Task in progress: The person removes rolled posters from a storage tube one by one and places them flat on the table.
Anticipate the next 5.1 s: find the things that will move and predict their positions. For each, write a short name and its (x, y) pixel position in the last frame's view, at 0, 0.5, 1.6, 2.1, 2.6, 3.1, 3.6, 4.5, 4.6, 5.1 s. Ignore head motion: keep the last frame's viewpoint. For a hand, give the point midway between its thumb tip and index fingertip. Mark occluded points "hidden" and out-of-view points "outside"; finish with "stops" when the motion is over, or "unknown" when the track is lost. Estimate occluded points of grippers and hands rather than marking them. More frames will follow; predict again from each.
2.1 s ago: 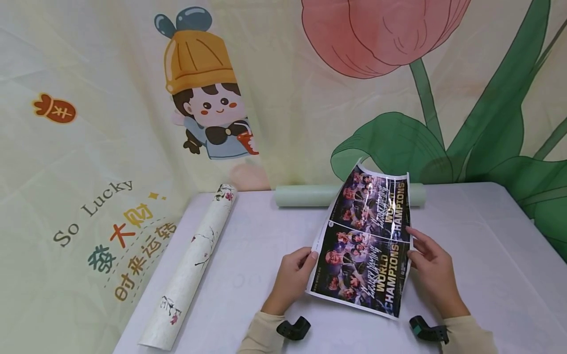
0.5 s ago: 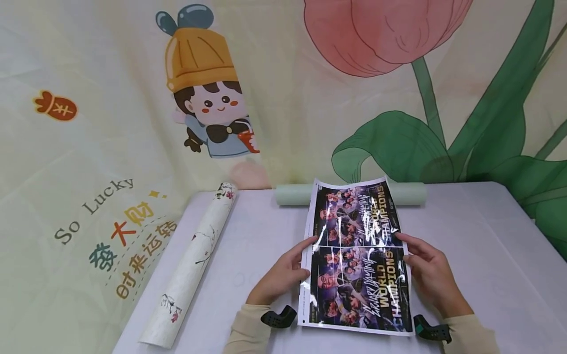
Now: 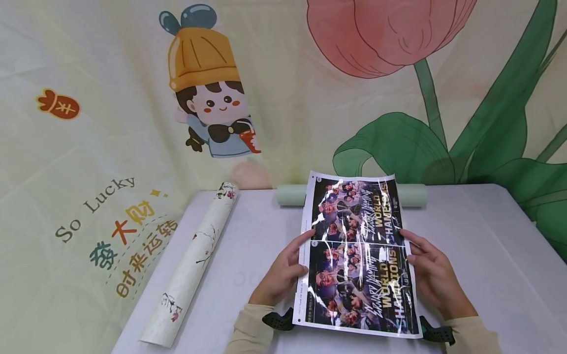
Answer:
glossy World Champions poster sheet: (356, 245) (351, 243) (349, 246) (349, 249) (345, 257) (342, 263) (339, 267) (336, 279) (336, 280) (338, 262)
left hand: (295, 249) (293, 246) (292, 242) (292, 238) (287, 241) (281, 234) (278, 233) (268, 228) (267, 227) (268, 222)
right hand: (386, 239) (382, 243) (379, 243) (376, 246) (371, 249) (369, 253) (366, 255) (360, 262) (361, 262) (366, 252)

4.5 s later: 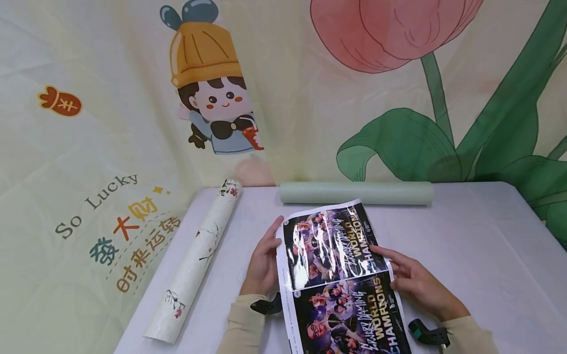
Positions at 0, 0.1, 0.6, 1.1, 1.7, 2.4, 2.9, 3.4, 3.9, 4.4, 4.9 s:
glossy World Champions poster sheet: (338, 279) (338, 280) (341, 261) (348, 246) (339, 235) (331, 223) (327, 225) (323, 218) (320, 224) (321, 225) (314, 233)
left hand: (270, 226) (269, 225) (270, 220) (286, 232) (278, 229) (271, 228) (267, 227) (265, 227) (258, 223) (262, 230) (255, 239)
right hand: (363, 262) (364, 261) (369, 252) (376, 242) (369, 229) (361, 228) (358, 230) (348, 234) (348, 236) (351, 234) (342, 241)

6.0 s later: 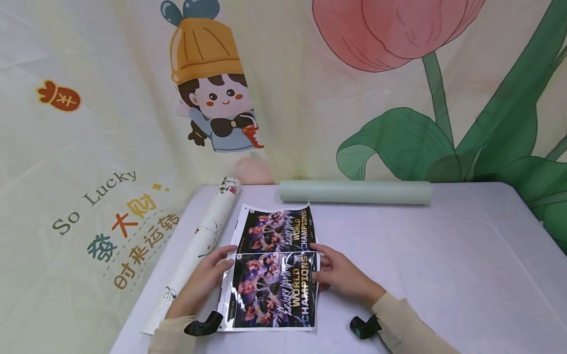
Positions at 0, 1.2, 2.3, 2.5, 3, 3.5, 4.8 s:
left hand: (222, 250) (224, 247) (221, 229) (227, 224) (236, 209) (260, 194) (277, 185)
right hand: (297, 257) (297, 258) (333, 243) (357, 229) (402, 208) (423, 202) (412, 198)

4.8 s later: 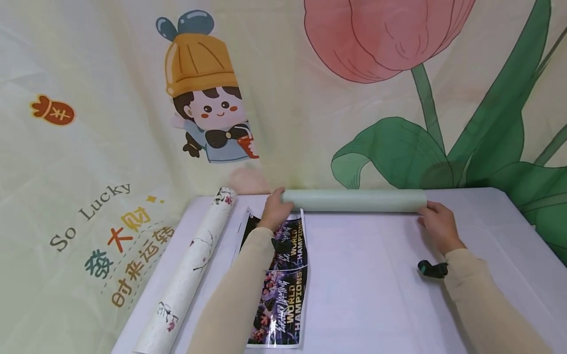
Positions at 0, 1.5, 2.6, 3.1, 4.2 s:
pale green storage tube: (354, 201) (351, 207) (346, 208) (330, 208) (309, 209)
left hand: (273, 194) (254, 196) (275, 198) (290, 198) (272, 199)
right hand: (406, 204) (412, 216) (412, 220) (397, 226) (387, 229)

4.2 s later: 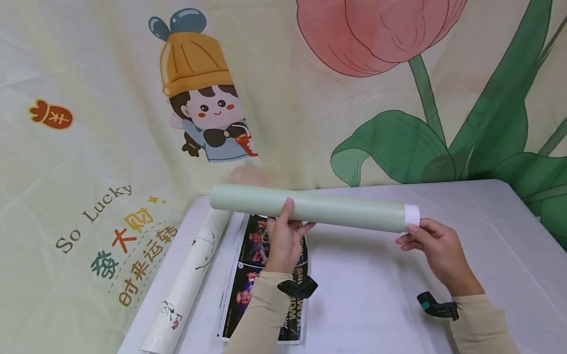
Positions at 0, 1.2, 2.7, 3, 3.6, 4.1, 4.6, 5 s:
pale green storage tube: (308, 206) (300, 205) (306, 219) (307, 222) (287, 215) (272, 211) (240, 199) (209, 197)
rolled white-backed poster: (412, 217) (423, 200) (431, 219) (434, 222) (462, 219) (461, 222) (455, 223) (449, 225)
left hand: (271, 197) (263, 199) (268, 212) (269, 214) (254, 207) (241, 203) (217, 192) (188, 191)
right hand: (388, 226) (433, 208) (390, 219) (394, 217) (436, 214) (448, 217) (444, 217) (438, 217)

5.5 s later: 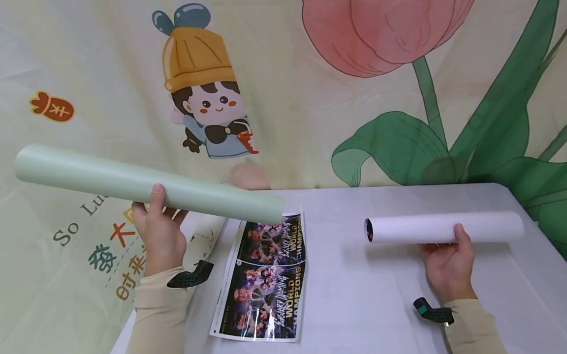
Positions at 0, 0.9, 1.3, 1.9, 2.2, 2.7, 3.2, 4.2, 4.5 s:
pale green storage tube: (151, 186) (100, 176) (132, 177) (177, 204) (191, 226) (200, 247) (206, 253) (209, 266) (209, 267)
left hand: (142, 183) (93, 168) (118, 165) (162, 183) (179, 198) (198, 218) (203, 229) (208, 244) (208, 246)

